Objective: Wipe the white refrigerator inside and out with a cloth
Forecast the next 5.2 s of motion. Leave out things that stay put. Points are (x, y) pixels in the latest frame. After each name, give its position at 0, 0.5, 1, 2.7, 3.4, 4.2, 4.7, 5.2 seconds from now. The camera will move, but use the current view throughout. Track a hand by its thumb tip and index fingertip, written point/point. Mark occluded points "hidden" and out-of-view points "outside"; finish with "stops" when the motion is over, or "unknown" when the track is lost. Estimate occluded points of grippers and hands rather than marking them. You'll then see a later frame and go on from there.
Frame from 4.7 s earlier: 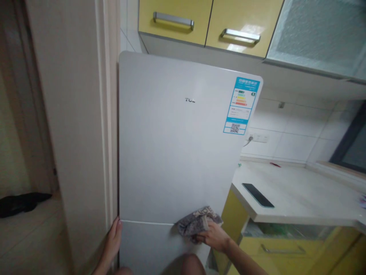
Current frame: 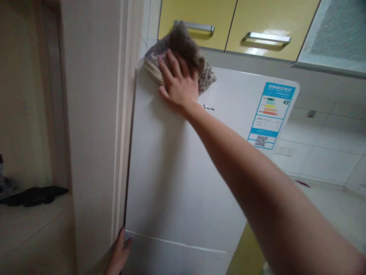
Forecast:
gray-brown patterned cloth: (180, 58) (156, 219) (261, 147) (212, 65) (218, 64) (225, 63) (144, 142) (145, 212)
right hand: (161, 88)/(158, 64) (156, 238)/(153, 235) (248, 174)/(243, 159) (193, 99)/(191, 74) unknown

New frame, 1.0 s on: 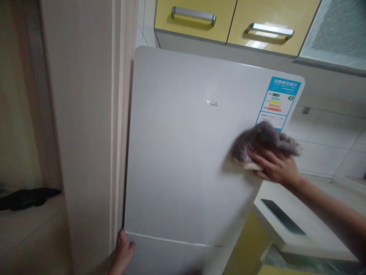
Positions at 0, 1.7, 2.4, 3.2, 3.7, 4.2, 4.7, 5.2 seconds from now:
gray-brown patterned cloth: (264, 144) (218, 56) (224, 56) (230, 55) (142, 141) (145, 213) (142, 157) (198, 128)
right hand: (251, 172)/(245, 157) (196, 94)/(194, 67) unknown

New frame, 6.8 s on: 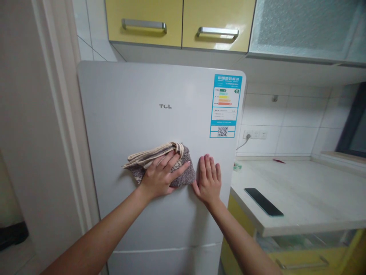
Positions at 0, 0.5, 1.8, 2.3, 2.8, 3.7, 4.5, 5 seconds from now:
gray-brown patterned cloth: (162, 163) (161, 167) (116, 189) (198, 154) (133, 231) (135, 229) (141, 236) (133, 163)
left hand: (179, 182)/(188, 163) (178, 183)/(187, 166) (140, 188)/(130, 175) (209, 170)/(221, 153) (131, 238)/(152, 232) (134, 236)/(154, 227) (147, 247)/(165, 230) (159, 168)/(150, 148)
right hand: (193, 177)/(203, 158) (194, 182)/(202, 166) (198, 266)/(191, 248) unknown

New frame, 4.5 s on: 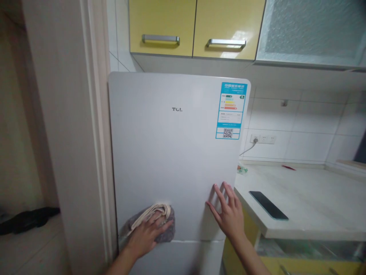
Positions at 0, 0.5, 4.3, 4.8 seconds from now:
gray-brown patterned cloth: (150, 224) (147, 156) hidden hidden
white upper refrigerator door: (176, 157) (176, 157) hidden (288, 178)
left hand: (155, 234)/(171, 221) (169, 163)/(162, 145) outside unknown

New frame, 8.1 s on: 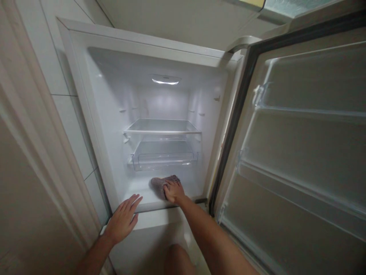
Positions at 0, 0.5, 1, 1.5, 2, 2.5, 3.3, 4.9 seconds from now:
gray-brown patterned cloth: (165, 186) (180, 206) (200, 217) (222, 229) outside outside (253, 257) outside
white upper refrigerator door: (292, 157) (292, 157) (292, 157) (292, 157) outside outside outside outside
left hand: (134, 212)/(142, 198) (135, 212)/(142, 198) (137, 213)/(142, 198) (136, 213)/(141, 198) (135, 213)/(140, 198) (169, 212)/(173, 203) (242, 228)/(230, 232) (252, 234)/(239, 238)
right hand: (162, 185)/(162, 184) (191, 202)/(174, 197) unknown

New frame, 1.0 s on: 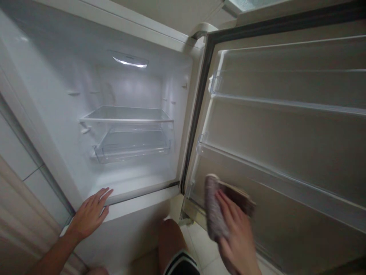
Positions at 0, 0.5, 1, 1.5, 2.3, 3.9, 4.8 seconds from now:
gray-brown patterned cloth: (170, 197) (189, 203) (226, 230) (263, 251) (211, 218) (264, 237) (266, 221)
white upper refrigerator door: (269, 141) (269, 141) (289, 146) (286, 142) (284, 146) (282, 132) (285, 142)
left hand: (107, 206)/(112, 191) (106, 206)/(112, 191) (105, 207)/(111, 191) (141, 198)/(146, 190) (204, 199)/(196, 204) (211, 202)/(203, 207) (210, 224)/(198, 217)

